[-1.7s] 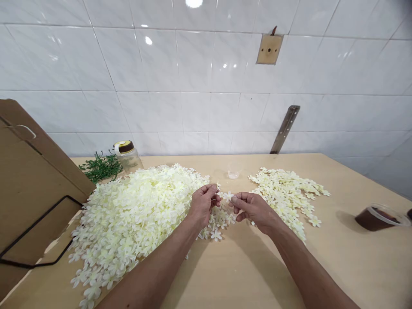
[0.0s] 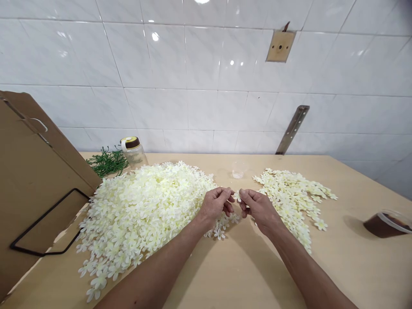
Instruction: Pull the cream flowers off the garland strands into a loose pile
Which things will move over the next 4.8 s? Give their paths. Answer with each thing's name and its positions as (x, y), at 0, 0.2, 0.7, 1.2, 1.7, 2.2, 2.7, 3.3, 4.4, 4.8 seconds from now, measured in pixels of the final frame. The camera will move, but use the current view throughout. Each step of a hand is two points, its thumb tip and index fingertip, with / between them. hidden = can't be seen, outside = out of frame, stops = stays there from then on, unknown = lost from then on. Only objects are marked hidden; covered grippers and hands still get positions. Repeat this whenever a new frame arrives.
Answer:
left hand: (233, 190)/(235, 196) (235, 191)/(236, 199) (234, 195)/(233, 199) (232, 192)/(229, 198) (230, 189)/(227, 197) (229, 189)/(226, 197) (238, 195)/(234, 203) (234, 192)/(231, 200) stops
right hand: (241, 191)/(243, 206) (240, 192)/(240, 206) (236, 195)/(236, 206) (237, 196)/(241, 204) (240, 193)/(241, 205) (235, 197)/(240, 209) (238, 194)/(241, 207) (238, 194)/(238, 200) (234, 196)/(235, 201) (235, 196)/(240, 207)

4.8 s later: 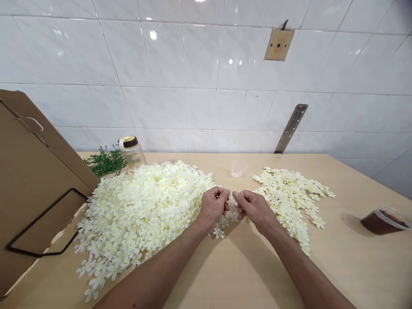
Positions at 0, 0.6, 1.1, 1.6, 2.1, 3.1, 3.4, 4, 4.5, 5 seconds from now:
left hand: (231, 191)/(229, 198) (221, 182)/(219, 191) (228, 187)/(226, 193) (229, 189)/(228, 195) (235, 189)/(234, 201) (229, 190)/(226, 195) (227, 187)/(223, 193) (223, 181)/(219, 190) (233, 190)/(227, 196) (232, 189)/(228, 199)
right hand: (234, 194)/(238, 206) (236, 193)/(235, 202) (233, 196)/(228, 194) (235, 194)/(240, 204) (237, 192)/(240, 207) (235, 196)/(236, 206) (235, 194)/(238, 207) (234, 197)/(236, 206) (233, 195)/(232, 202) (236, 194)/(237, 202)

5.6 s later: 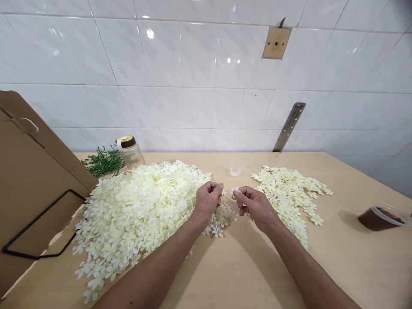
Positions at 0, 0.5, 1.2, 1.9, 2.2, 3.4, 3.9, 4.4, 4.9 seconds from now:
small heap of loose cream flowers: (219, 220) (219, 220) (219, 220) hidden hidden (217, 228) hidden hidden hidden
left hand: (225, 185)/(220, 192) (224, 184)/(219, 191) (223, 184)/(218, 189) (240, 218)/(242, 217) (228, 210)/(234, 214) (224, 200)/(225, 194) (219, 217)/(225, 208) (284, 270)/(270, 264) (264, 249)/(264, 255)
right hand: (236, 192)/(237, 199) (238, 190)/(236, 199) (240, 187)/(242, 199) (243, 187)/(242, 191) (245, 188)/(244, 190) (250, 195)/(246, 195) (253, 186)/(249, 188) (236, 171)/(235, 166) (233, 173)/(237, 177)

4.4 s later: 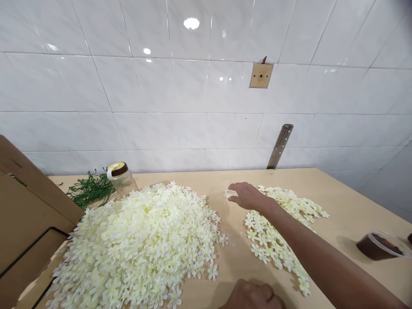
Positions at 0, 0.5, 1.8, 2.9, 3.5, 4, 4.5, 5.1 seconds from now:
cream flower stack: hidden hidden (301, 277) (256, 257) (234, 229) (230, 225) (232, 227) (231, 229)
left hand: outside (264, 294)/(264, 302) (266, 287)/(270, 295) (253, 253)/(256, 253) (235, 230)/(233, 227) (230, 224)/(228, 229) stops
right hand: (231, 198)/(229, 190) (228, 198)/(233, 202) (303, 282)/(306, 277) (261, 258)/(259, 261) (237, 229)/(238, 231) (233, 225)/(232, 225) (238, 225)/(236, 234) (235, 227)/(235, 238)

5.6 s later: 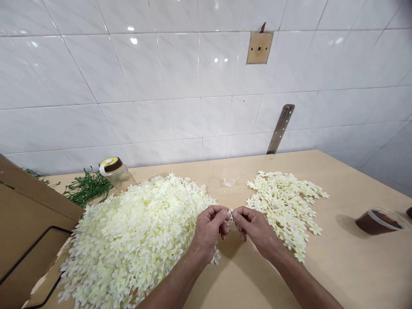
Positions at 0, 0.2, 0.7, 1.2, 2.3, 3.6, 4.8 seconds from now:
left hand: (229, 210)/(229, 216) (226, 208)/(228, 214) (229, 210)/(230, 218) (234, 216)/(229, 212) (190, 191)/(190, 187) (255, 201)/(253, 199) (252, 200)/(249, 206)
right hand: (234, 213)/(235, 225) (234, 212)/(234, 221) (234, 215)/(235, 218) (238, 217)/(235, 219) (264, 202)/(263, 203) (265, 200)/(260, 200) (256, 204)/(254, 205)

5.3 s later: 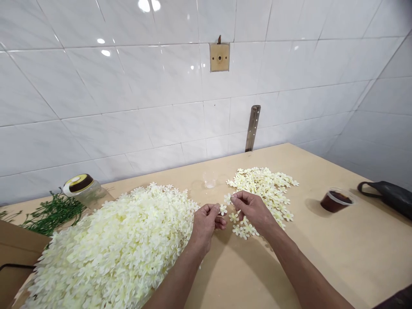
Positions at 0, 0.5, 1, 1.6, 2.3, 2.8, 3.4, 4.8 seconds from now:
cream flower sprig: (223, 209) (215, 212) (214, 210) (213, 208) (215, 208) (218, 208) (234, 213) (233, 199)
single cream flower: (228, 199) (198, 191) hidden hidden hidden hidden hidden hidden
left hand: (222, 203)/(220, 211) (212, 207)/(213, 212) (212, 206)/(210, 211) (210, 206)/(209, 208) (213, 206)/(212, 208) (215, 207)/(214, 209) (235, 214)/(233, 217) (231, 201)/(234, 204)
right hand: (233, 198)/(234, 204) (202, 192)/(202, 196) (166, 197)/(162, 192) (214, 211)/(209, 204) (215, 211)/(211, 212) (217, 213)/(211, 203) (237, 193)/(236, 202) (237, 194)/(234, 200)

